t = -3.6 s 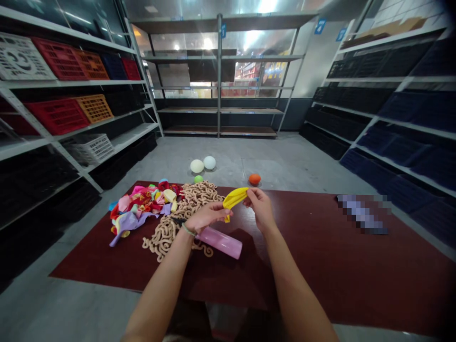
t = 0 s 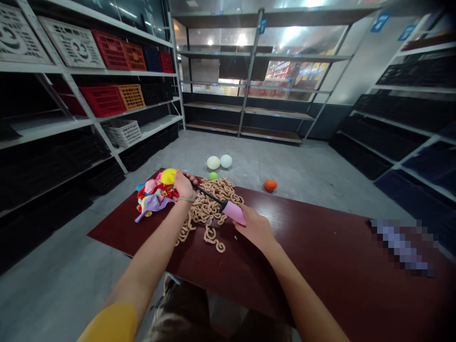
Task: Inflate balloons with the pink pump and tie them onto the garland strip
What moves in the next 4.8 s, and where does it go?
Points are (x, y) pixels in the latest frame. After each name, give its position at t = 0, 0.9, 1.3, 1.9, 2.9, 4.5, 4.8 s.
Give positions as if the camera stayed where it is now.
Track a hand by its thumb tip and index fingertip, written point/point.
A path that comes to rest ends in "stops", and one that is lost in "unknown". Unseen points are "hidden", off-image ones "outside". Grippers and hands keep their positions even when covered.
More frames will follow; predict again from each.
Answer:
yellow balloon: hidden (175, 159) (180, 165) (187, 174) hidden (189, 177) (151, 155)
pink balloon pump: (232, 211) (231, 210) (232, 211) (236, 211) (235, 211) (238, 211) (243, 207)
right hand: (237, 222)/(238, 206) (238, 221)/(239, 209) (240, 222)/(240, 211) (243, 221)/(243, 209) (241, 220)/(242, 208) (244, 220)/(245, 207) (252, 217)/(251, 202)

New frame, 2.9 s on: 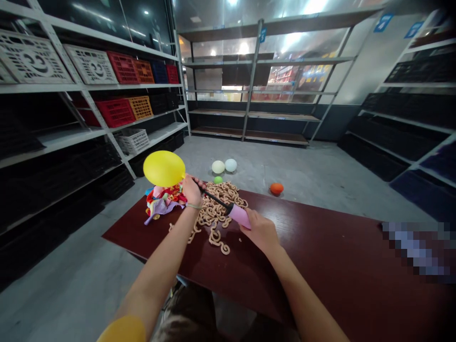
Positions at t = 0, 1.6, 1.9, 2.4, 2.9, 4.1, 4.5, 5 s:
yellow balloon: hidden (194, 181) (159, 161) (191, 180) (184, 180) (186, 179) (188, 179) (191, 181)
pink balloon pump: (238, 214) (241, 213) (246, 210) (239, 215) (258, 233) (247, 241) (230, 223) (241, 231)
right hand: (244, 223)/(246, 211) (247, 223)/(248, 210) (255, 219)/(254, 205) (244, 225)/(246, 211) (265, 244)/(265, 229) (254, 260)/(257, 245) (236, 239)/(242, 229) (250, 249)/(253, 239)

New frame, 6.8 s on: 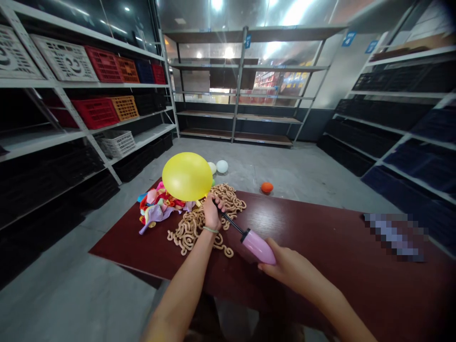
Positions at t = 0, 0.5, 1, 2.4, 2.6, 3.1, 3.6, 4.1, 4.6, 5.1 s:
yellow balloon: (187, 177) (189, 174) (191, 175) (187, 176) (180, 175) (168, 153) (237, 164) (267, 185) (273, 167) (245, 156)
pink balloon pump: (255, 244) (252, 243) (238, 232) (240, 223) (242, 220) (240, 227) (250, 227) stops
left hand: (213, 192)/(214, 199) (214, 192)/(214, 198) (215, 193)/(216, 199) (215, 193)/(217, 198) (205, 189)/(211, 194) (195, 185)/(196, 194) (230, 196)/(228, 204) (247, 208)/(243, 217) (239, 203)/(239, 208) (227, 187)/(225, 190)
right hand: (261, 263)/(265, 252) (257, 263)/(261, 251) (242, 250)/(248, 239) (243, 233)/(248, 224) (248, 232)/(252, 221) (248, 235)/(245, 217) (244, 201)/(227, 187) (246, 201)/(235, 192) (253, 194)/(238, 187) (249, 189)/(231, 182)

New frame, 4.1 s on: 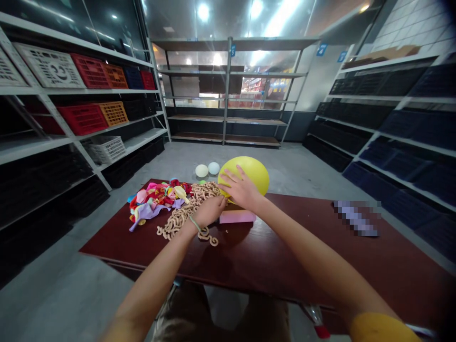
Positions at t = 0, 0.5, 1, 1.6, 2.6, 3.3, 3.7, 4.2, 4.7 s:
yellow balloon: (244, 179) (247, 162) (224, 154) (227, 169) (226, 172) (237, 184) (230, 176) (225, 169) (228, 158)
tan curly balloon clip: hidden hidden hidden hidden (245, 180) (208, 182) (208, 185) (217, 182) (223, 184)
left hand: (228, 199)/(225, 208) (220, 195)/(221, 200) (210, 182)/(210, 185) (206, 190)/(206, 193) (207, 192)/(208, 195) (209, 193)/(211, 195) (208, 189)/(208, 190) (209, 183)/(210, 186) (220, 184)/(220, 188)
right hand: (227, 194)/(218, 187) (232, 186)/(218, 180) (229, 183)/(213, 177) (224, 199)/(222, 200) (245, 161)/(242, 163) (211, 171)/(210, 173) (215, 179)/(213, 179) (227, 183)/(225, 184) (231, 186)/(227, 185)

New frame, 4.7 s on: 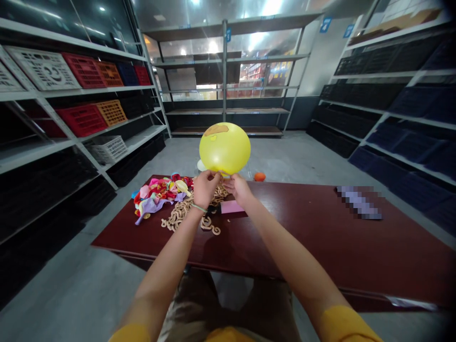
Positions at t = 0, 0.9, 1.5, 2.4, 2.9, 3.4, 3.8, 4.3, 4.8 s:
yellow balloon: (225, 148) (227, 160) (226, 154) (218, 165) (219, 166) (223, 170) (228, 173) (237, 180) (232, 178)
tan curly balloon clip: (222, 175) (224, 177) (225, 192) (224, 167) (228, 169) (228, 172) (228, 175) (226, 168) (223, 183)
left hand: (218, 174)/(219, 178) (218, 178)/(218, 182) (223, 181)/(221, 186) (218, 169)/(216, 171) (223, 174)/(226, 171) (224, 178)/(223, 183) (226, 181)/(225, 189) (217, 176)/(219, 187) (219, 179)/(222, 189)
right hand: (230, 176)/(226, 175) (230, 180)/(231, 180) (225, 182)/(225, 184) (229, 161)/(227, 161) (232, 159)/(230, 160) (227, 167)/(227, 164) (224, 167)/(224, 164) (222, 167)/(222, 166) (228, 177)/(227, 180)

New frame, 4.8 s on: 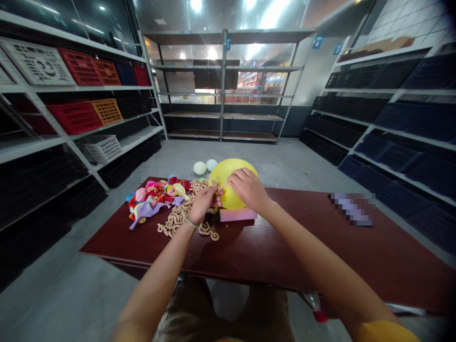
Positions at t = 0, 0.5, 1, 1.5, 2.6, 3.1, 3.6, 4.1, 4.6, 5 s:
yellow balloon: (233, 183) (233, 183) (230, 182) (230, 181) (231, 183) (229, 182) (231, 182) (234, 171) (243, 157) (248, 140)
tan curly balloon clip: (224, 188) (221, 190) (219, 193) (212, 192) (216, 196) (214, 194) (215, 194) (216, 191) (232, 186) (230, 150)
left hand: (220, 184)/(222, 193) (222, 190)/(219, 191) (227, 196)/(223, 197) (218, 191)/(214, 193) (222, 193)/(220, 196) (220, 191)/(218, 196) (222, 191)/(221, 195) (223, 189)/(221, 192) (237, 183)/(236, 184) (232, 183)/(230, 174)
right hand: (229, 182)/(228, 185) (232, 191)/(229, 194) (225, 189)/(224, 191) (222, 192)/(221, 193) (229, 190)/(227, 192) (236, 188)/(231, 188) (233, 190)/(228, 190) (244, 189)/(241, 183) (256, 181)/(254, 168) (253, 182)/(247, 174)

